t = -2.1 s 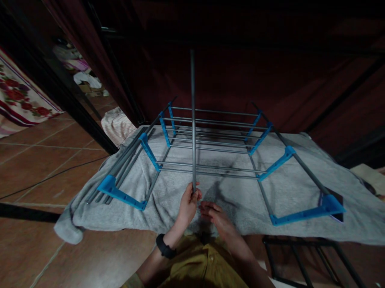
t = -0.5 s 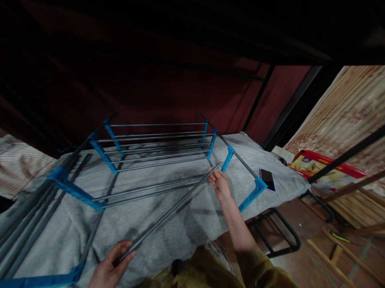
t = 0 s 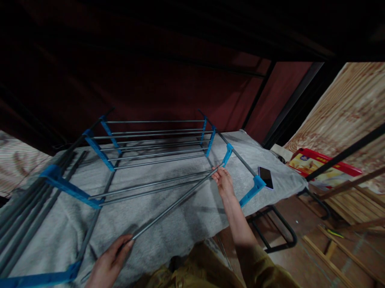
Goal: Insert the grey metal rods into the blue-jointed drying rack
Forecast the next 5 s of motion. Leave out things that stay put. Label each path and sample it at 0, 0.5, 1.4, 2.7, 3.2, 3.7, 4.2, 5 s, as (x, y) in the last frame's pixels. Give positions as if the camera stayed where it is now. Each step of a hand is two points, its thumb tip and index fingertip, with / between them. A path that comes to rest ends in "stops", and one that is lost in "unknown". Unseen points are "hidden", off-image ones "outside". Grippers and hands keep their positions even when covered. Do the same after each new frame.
grey metal rod: (168, 210) (169, 208) (161, 205) (176, 199) (176, 199) (173, 200) (170, 201) (157, 203)
left hand: (133, 244)/(133, 240) (134, 240)/(132, 235) (132, 225)/(132, 224) (109, 220)/(94, 216) (95, 220)/(90, 226) (96, 219)/(93, 221) (99, 219)/(96, 222) (96, 222)/(88, 226)
right hand: (218, 168)/(219, 169) (221, 167)/(222, 170) (216, 176)/(220, 178) (214, 189)/(218, 187) (216, 187)/(218, 188) (214, 191)/(218, 189) (212, 191)/(214, 189) (212, 186)/(216, 188)

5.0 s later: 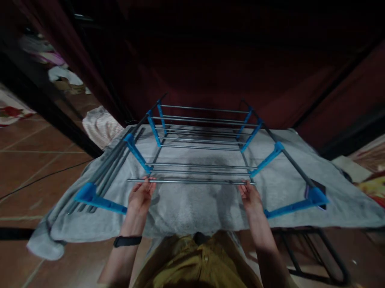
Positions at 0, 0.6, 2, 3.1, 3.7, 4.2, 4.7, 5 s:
grey metal rod: (192, 182) (191, 179) (191, 178) (194, 179) (204, 180) (205, 179) (204, 179) (203, 176)
left hand: (150, 181)/(145, 182) (161, 180)/(157, 180) (159, 182)/(155, 183) (161, 181)/(157, 181) (165, 181)/(163, 179) (151, 173)/(149, 173) (150, 169)/(145, 168) (151, 165)/(148, 165)

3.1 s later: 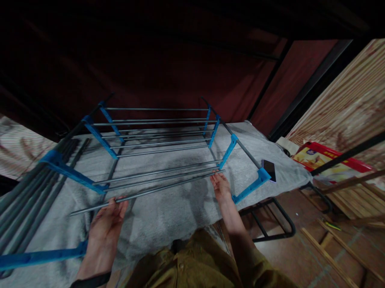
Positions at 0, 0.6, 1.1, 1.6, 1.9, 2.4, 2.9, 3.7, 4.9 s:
grey metal rod: (159, 189) (171, 186) (173, 185) (172, 185) (170, 183) (170, 181) (164, 181) (159, 181) (157, 186)
left hand: (118, 202)/(111, 204) (123, 200)/(119, 199) (99, 196)/(95, 198) (96, 192)/(89, 192) (96, 188)/(93, 188) (102, 183)/(101, 183) (101, 193)/(94, 196) (111, 198)/(107, 197) (117, 199)/(112, 203)
right hand: (215, 172)/(218, 173) (214, 176)/(218, 177) (217, 180)/(221, 179) (216, 182)/(220, 180) (214, 181)/(217, 180) (214, 181)/(216, 180) (209, 174)/(213, 176) (206, 167)/(209, 168) (212, 169)/(213, 172)

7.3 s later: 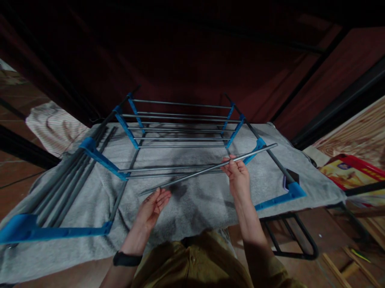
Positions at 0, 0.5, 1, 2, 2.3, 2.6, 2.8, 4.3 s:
grey metal rod: (203, 171) (213, 170) (215, 169) (222, 166) (227, 163) (230, 162) (231, 160) (237, 150)
left hand: (162, 191)/(164, 191) (167, 198)/(166, 190) (175, 198)/(175, 192) (172, 201)/(171, 196) (172, 202)/(174, 197) (173, 202)/(176, 197) (174, 201)/(178, 198) (182, 204)/(188, 199)
right hand: (231, 161)/(231, 158) (237, 158)/(238, 155) (224, 165)/(224, 162) (217, 170)/(217, 166) (219, 168)/(219, 164) (216, 171)/(216, 167) (212, 174)/(212, 169) (195, 188)/(197, 183)

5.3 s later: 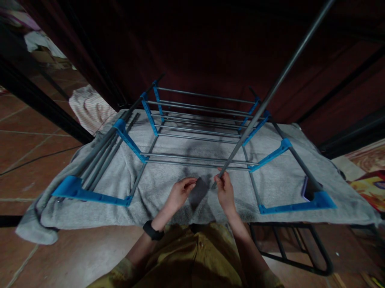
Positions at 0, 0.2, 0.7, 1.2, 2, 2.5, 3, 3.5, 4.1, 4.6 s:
grey metal rod: (263, 106) (245, 100) (160, 140) (166, 163) (172, 167) (185, 172) (183, 173) (191, 175) (197, 178) (202, 181)
left hand: (195, 184)/(198, 182) (194, 179)/(197, 177) (197, 173)/(198, 170) (200, 177)/(198, 172) (195, 172)/(195, 170) (190, 172)/(189, 173) (189, 174)/(188, 174) (192, 176)/(192, 177) (188, 184)/(195, 176) (188, 186)/(195, 181)
right hand: (218, 179)/(218, 171) (223, 179)/(220, 172) (234, 187)/(226, 174) (235, 189)/(226, 178) (234, 184)/(230, 178) (245, 180)/(254, 175) (249, 177)/(250, 179) (239, 179)/(240, 183) (242, 183)/(244, 183) (238, 183)/(239, 183)

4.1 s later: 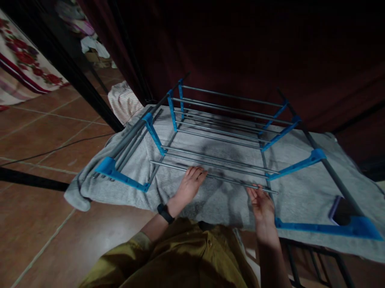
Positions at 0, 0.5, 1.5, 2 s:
grey metal rod: (211, 176) (215, 181) (219, 182) (219, 180)
left hand: (202, 181)/(209, 174) (201, 183)/(209, 179) (200, 182)/(205, 179) (192, 179)/(198, 175)
right hand: (258, 189)/(260, 189) (253, 188)/(255, 189) (248, 189)/(252, 189) (250, 187)/(253, 192)

